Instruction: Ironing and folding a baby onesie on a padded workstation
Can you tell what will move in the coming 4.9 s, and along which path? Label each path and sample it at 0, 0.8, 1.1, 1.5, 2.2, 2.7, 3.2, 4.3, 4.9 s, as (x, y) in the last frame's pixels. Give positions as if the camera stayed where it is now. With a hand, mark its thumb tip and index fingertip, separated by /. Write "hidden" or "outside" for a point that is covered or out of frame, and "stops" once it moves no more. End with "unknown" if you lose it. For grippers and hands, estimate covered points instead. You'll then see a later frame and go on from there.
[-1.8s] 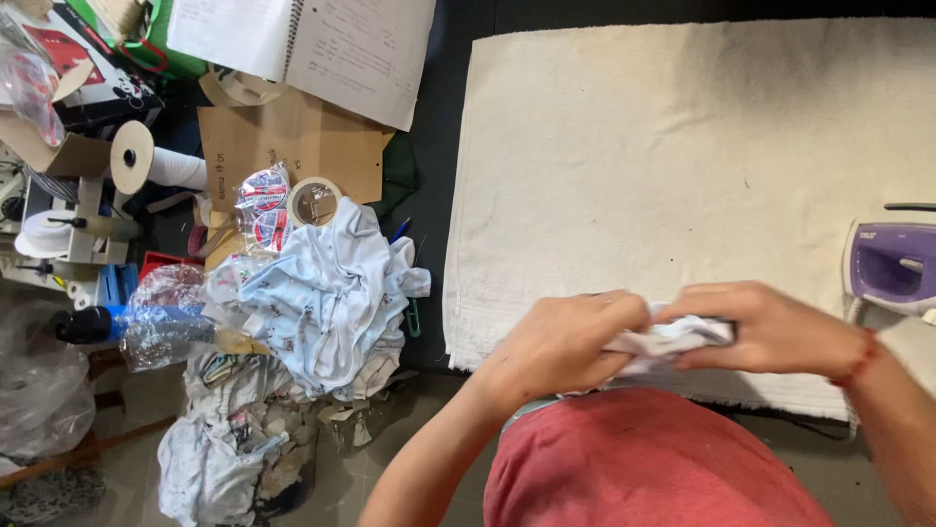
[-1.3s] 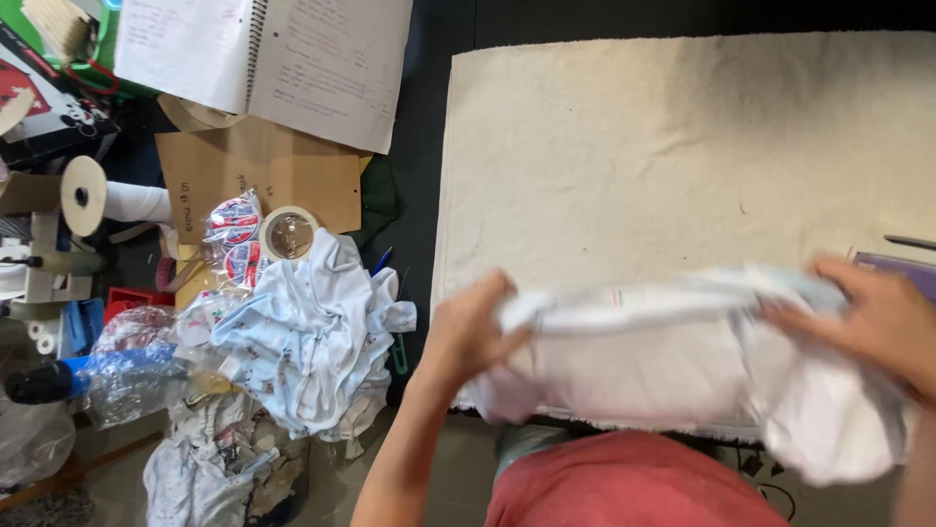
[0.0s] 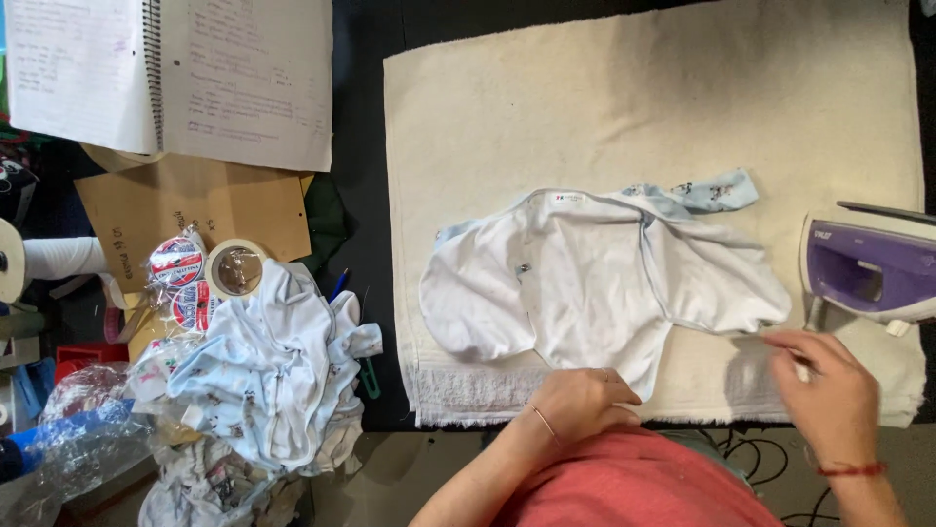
light blue printed baby onesie: (600, 285) (603, 294) (600, 297) (569, 273) (556, 273) (547, 276) (575, 241) (547, 269) (548, 287)
purple and white steam iron: (870, 266) (872, 300) (709, 360) (605, 297) (601, 288) (601, 276) (571, 323) (591, 253) (587, 255)
left hand: (639, 418)/(636, 401) (644, 207)/(633, 202) (631, 195)/(648, 197) (641, 176)/(675, 167) (520, 230)/(500, 203) (485, 208)/(474, 223) (486, 202)/(477, 199) (565, 340)/(566, 346) (672, 401)/(671, 387)
right hand: (784, 359)/(765, 338) (881, 329)/(865, 324) (727, 400)/(728, 372) (613, 303)/(615, 307) (608, 291)/(608, 303) (614, 276)/(616, 289) (574, 341)/(575, 344) (587, 255)/(596, 276) (582, 243)/(599, 260)

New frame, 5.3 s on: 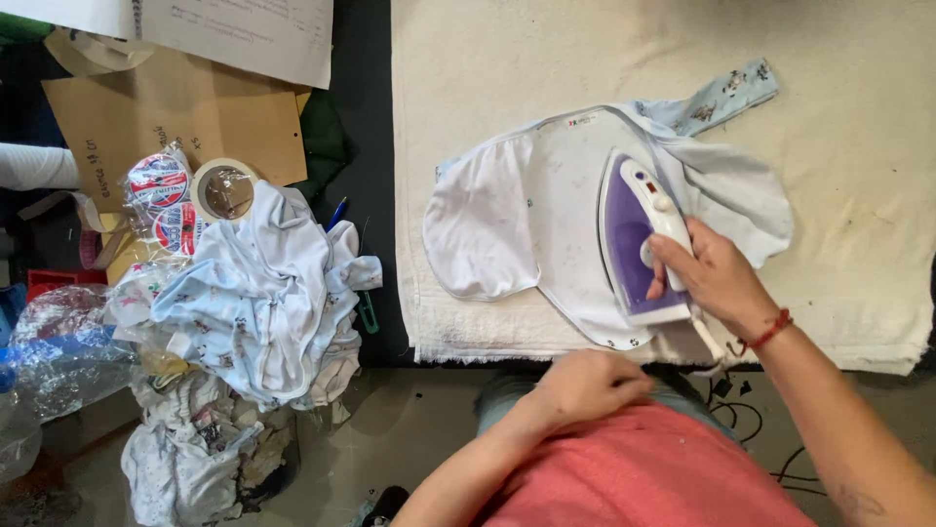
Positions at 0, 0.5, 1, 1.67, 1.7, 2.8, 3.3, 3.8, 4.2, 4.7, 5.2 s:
light blue printed baby onesie: (582, 220) (572, 211) (601, 198) stops
purple and white steam iron: (643, 242) (612, 227) (624, 309) (625, 316) (626, 321) (628, 264) (618, 292) (625, 183) (563, 193) (637, 210) (606, 263)
left hand: (647, 386)/(648, 382) (612, 331)/(614, 357) (594, 360)/(608, 371) (510, 352)/(519, 375) (508, 352)/(518, 374) (646, 353)/(646, 349) (521, 307)/(521, 307) (500, 282)/(498, 288) (480, 284)/(483, 290) (477, 284)/(480, 289) (458, 242)/(420, 229)
right hand: (649, 238)/(655, 259) (617, 241)/(627, 222) (645, 348)/(668, 326) (644, 356)/(663, 332) (646, 364)/(662, 338) (631, 292)/(660, 273) (621, 315)/(648, 303) (630, 156)/(628, 185) (543, 165)/(559, 196) (633, 200)/(642, 214) (595, 271)/(619, 286)

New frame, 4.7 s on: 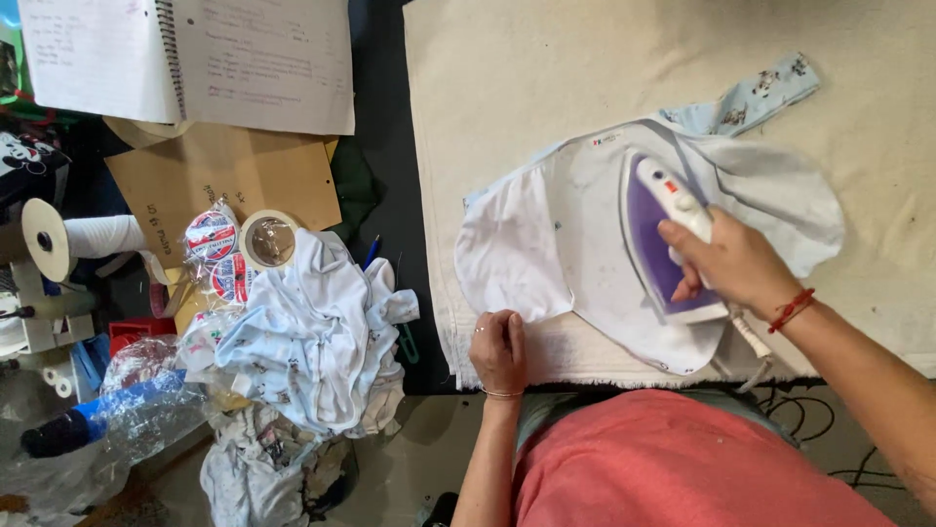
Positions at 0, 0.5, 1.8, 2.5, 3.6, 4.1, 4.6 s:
light blue printed baby onesie: (614, 234) (614, 234) (641, 224) (635, 221) (643, 236) (614, 232) (616, 225)
purple and white steam iron: (670, 234) (641, 292) outside outside outside (691, 226) (682, 201)
left hand: (512, 317)/(515, 321) (490, 277)/(452, 265) (709, 314)/(714, 291) (752, 278)/(738, 276) (659, 153)/(640, 148) (646, 111)/(643, 101) (585, 227)/(592, 209)
right hand: (664, 228)/(675, 238) (629, 303)/(656, 316) (789, 141)/(758, 112) (773, 109)/(752, 102) outside (682, 243)/(716, 183) (683, 203)/(708, 153)

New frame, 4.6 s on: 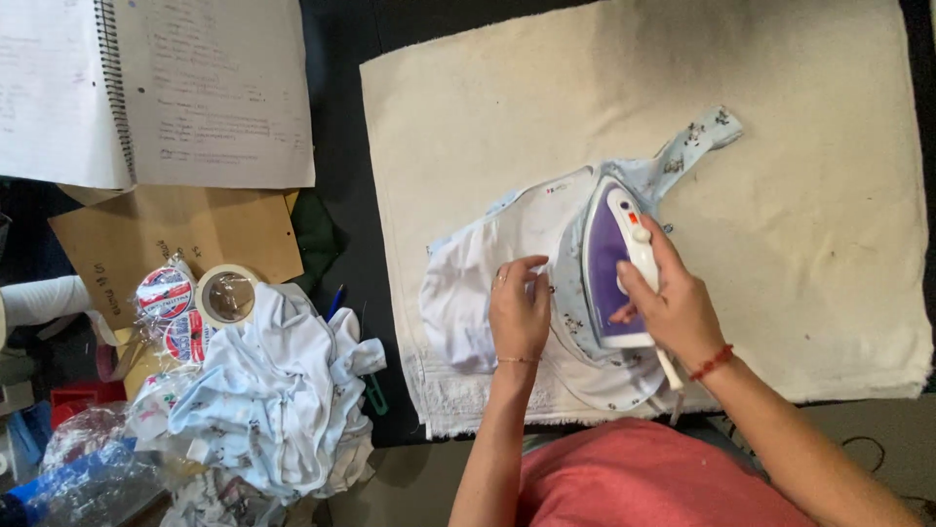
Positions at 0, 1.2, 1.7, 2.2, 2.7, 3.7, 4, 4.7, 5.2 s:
light blue printed baby onesie: (567, 278) (567, 277) (569, 273) (570, 273) (574, 275) (562, 271) (564, 276) (598, 291) (598, 291)
purple and white steam iron: (620, 263) (633, 289) (607, 319) (638, 304) (625, 324) (609, 303) (622, 250) (606, 311) (685, 329)
left hand: (539, 280)/(544, 264) (529, 294)/(523, 293) (521, 300)/(522, 300) (519, 301)/(519, 305) (520, 299)/(521, 299) (529, 288)/(523, 293) stops
right hand: (622, 264)/(642, 215) (649, 305)/(627, 246) (646, 339)/(579, 333) (669, 339)/(608, 328) (654, 365)/(589, 335) (600, 305)/(624, 259) (613, 241)/(638, 204) (585, 300)/(613, 262) (657, 321)/(652, 264)

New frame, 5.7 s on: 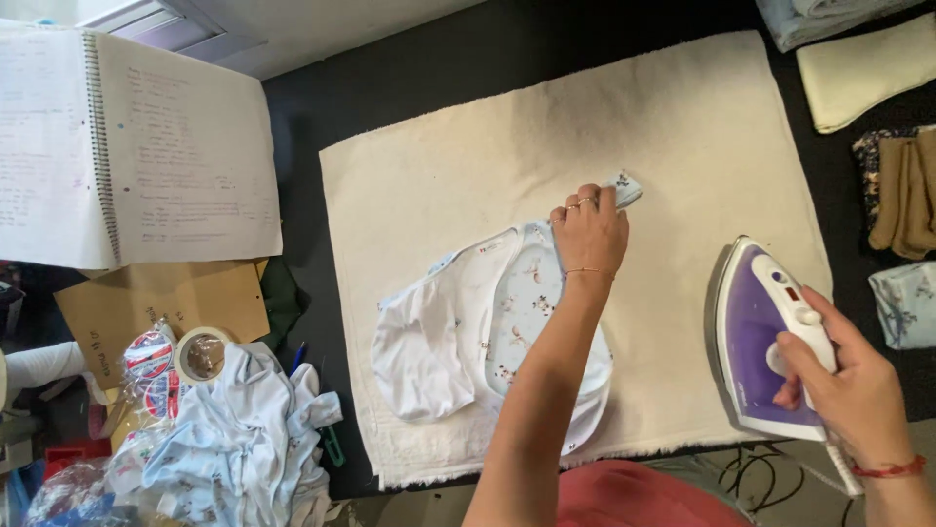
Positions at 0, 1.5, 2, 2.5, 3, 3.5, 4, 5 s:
light blue printed baby onesie: (505, 322) (515, 321) (514, 331) (493, 334) (509, 337) (526, 323) stops
purple and white steam iron: (768, 340) (630, 230) (697, 228) (693, 221) stops
left hand: (605, 215)/(606, 198) (528, 220)/(516, 229) (445, 307)/(430, 294) (385, 379)/(356, 375) (384, 384)/(378, 391) (516, 389)/(516, 395) (491, 399)/(480, 408) (498, 273)/(487, 270)
right hand: (784, 341)/(799, 291) (637, 245)/(601, 218) (695, 210)/(684, 178) (488, 336)/(479, 317) (667, 222)/(657, 221) (548, 307)/(548, 285) (579, 318)/(574, 307) (556, 290)/(556, 285)

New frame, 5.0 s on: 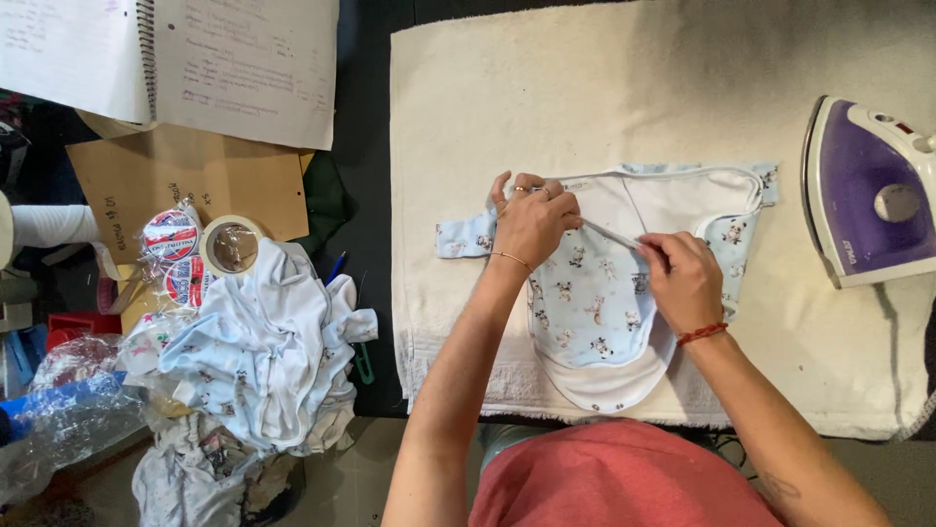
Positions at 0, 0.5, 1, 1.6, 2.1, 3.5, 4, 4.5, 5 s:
light blue printed baby onesie: (607, 278) (613, 272) (597, 266) (603, 256) (574, 256) (585, 261) (586, 260) (596, 271) (598, 260)
purple and white steam iron: (870, 190) (870, 190) (853, 190) (521, 312) (519, 273) (562, 303) (563, 314) (556, 326) (610, 344)
left hand: (578, 220)/(566, 214) (602, 246)/(604, 241) (622, 312)/(634, 277) (502, 195)/(484, 204) (478, 184)/(474, 202) (508, 340)/(504, 347) (504, 346)/(502, 350) (504, 244)/(504, 243) (557, 219)/(561, 207)
right hand: (640, 249)/(642, 243) (649, 242)/(655, 231) (877, 209)/(879, 244) (543, 308)/(554, 260) (547, 274)/(548, 228) (586, 315)/(562, 269) (585, 330)/(573, 285) (564, 331)/(570, 281) (605, 339)/(639, 306)

